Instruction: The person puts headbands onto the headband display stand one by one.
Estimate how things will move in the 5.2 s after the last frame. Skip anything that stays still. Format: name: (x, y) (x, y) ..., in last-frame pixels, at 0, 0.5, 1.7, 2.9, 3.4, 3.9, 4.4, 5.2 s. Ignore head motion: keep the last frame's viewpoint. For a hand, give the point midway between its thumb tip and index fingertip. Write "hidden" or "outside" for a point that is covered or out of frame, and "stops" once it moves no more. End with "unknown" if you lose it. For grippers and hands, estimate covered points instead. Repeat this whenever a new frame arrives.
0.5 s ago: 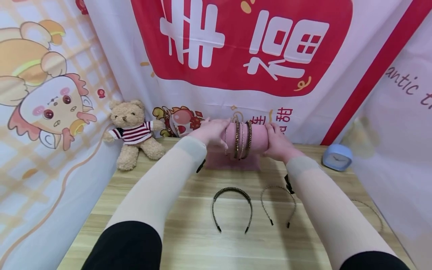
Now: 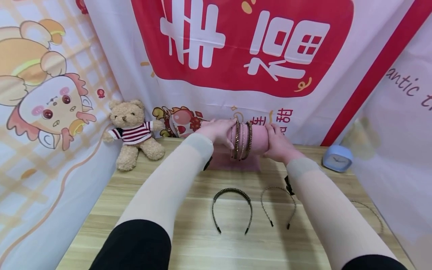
dark brown beaded headband: (232, 190) (232, 190) (232, 190) (223, 186) (208, 171) (191, 159) (179, 141) (197, 130)
left hand: (232, 132) (231, 133) (224, 193) (223, 186) (210, 170) (190, 156) (178, 137) (198, 120)

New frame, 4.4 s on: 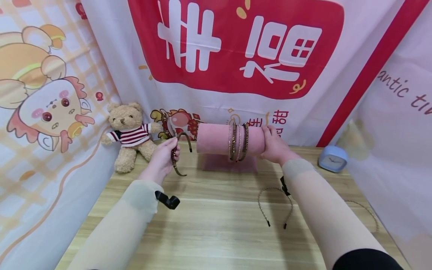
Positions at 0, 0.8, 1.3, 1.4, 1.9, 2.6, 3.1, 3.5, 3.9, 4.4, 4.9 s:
dark brown beaded headband: (177, 142) (194, 131) (207, 132) (207, 131) (208, 132) (210, 135) (210, 135) (219, 136) (223, 136) stops
left hand: (176, 138) (195, 121) (209, 123) (210, 125) (208, 128) (207, 127) (212, 134) (220, 129) (224, 129) (221, 122) (219, 155)

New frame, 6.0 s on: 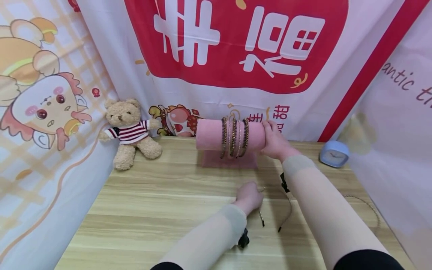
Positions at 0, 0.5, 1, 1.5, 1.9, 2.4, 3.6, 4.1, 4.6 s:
thin pale beaded headband with black tips: (272, 184) (262, 193) (237, 173) (217, 158) (201, 157) (187, 155) (195, 124) (203, 128) (206, 127)
left hand: (256, 194) (250, 195) (233, 186) (214, 164) (201, 166) (184, 154) (192, 118) (204, 119) (205, 120)

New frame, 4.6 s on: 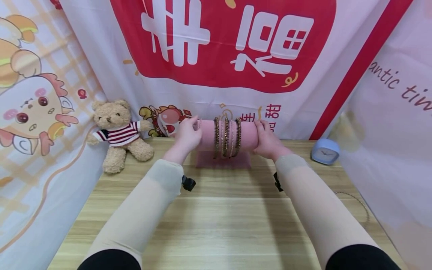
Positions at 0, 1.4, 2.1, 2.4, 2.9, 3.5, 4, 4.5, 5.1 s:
thin pale beaded headband with black tips: (198, 127) (212, 134) stops
black and silver beaded headband bunch: hidden hidden hidden hidden hidden hidden (310, 189) (309, 189) (306, 179)
left hand: (197, 121) (210, 129) (200, 120) (202, 121) (201, 131) (198, 135) (200, 136) unknown
right hand: (250, 135) (250, 135) (250, 135) (249, 135) (250, 135) (250, 134) (297, 165) (308, 190) (304, 182)

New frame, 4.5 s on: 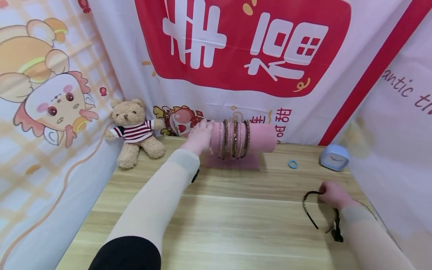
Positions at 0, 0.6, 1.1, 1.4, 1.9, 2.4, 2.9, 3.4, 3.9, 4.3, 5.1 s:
black and silver beaded headband bunch: (318, 193) (315, 183) (305, 162) (301, 157) (291, 147) (281, 135) (276, 133) (270, 134) (263, 134) (263, 134) (257, 134)
right hand: (317, 194) (313, 186) (300, 166) (293, 155) (284, 139) (275, 126) (268, 122) (261, 123) (259, 121) (256, 129) (251, 134)

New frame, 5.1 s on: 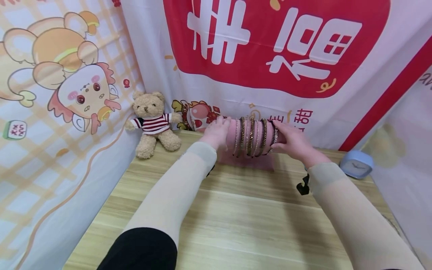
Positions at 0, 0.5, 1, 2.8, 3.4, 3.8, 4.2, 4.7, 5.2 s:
thin gold headband: (394, 224) (394, 224) (394, 224) (366, 210) (350, 206) (339, 203) (314, 175) (317, 151) (311, 134)
right hand: (268, 134) (265, 133) (265, 134) (364, 207) unknown

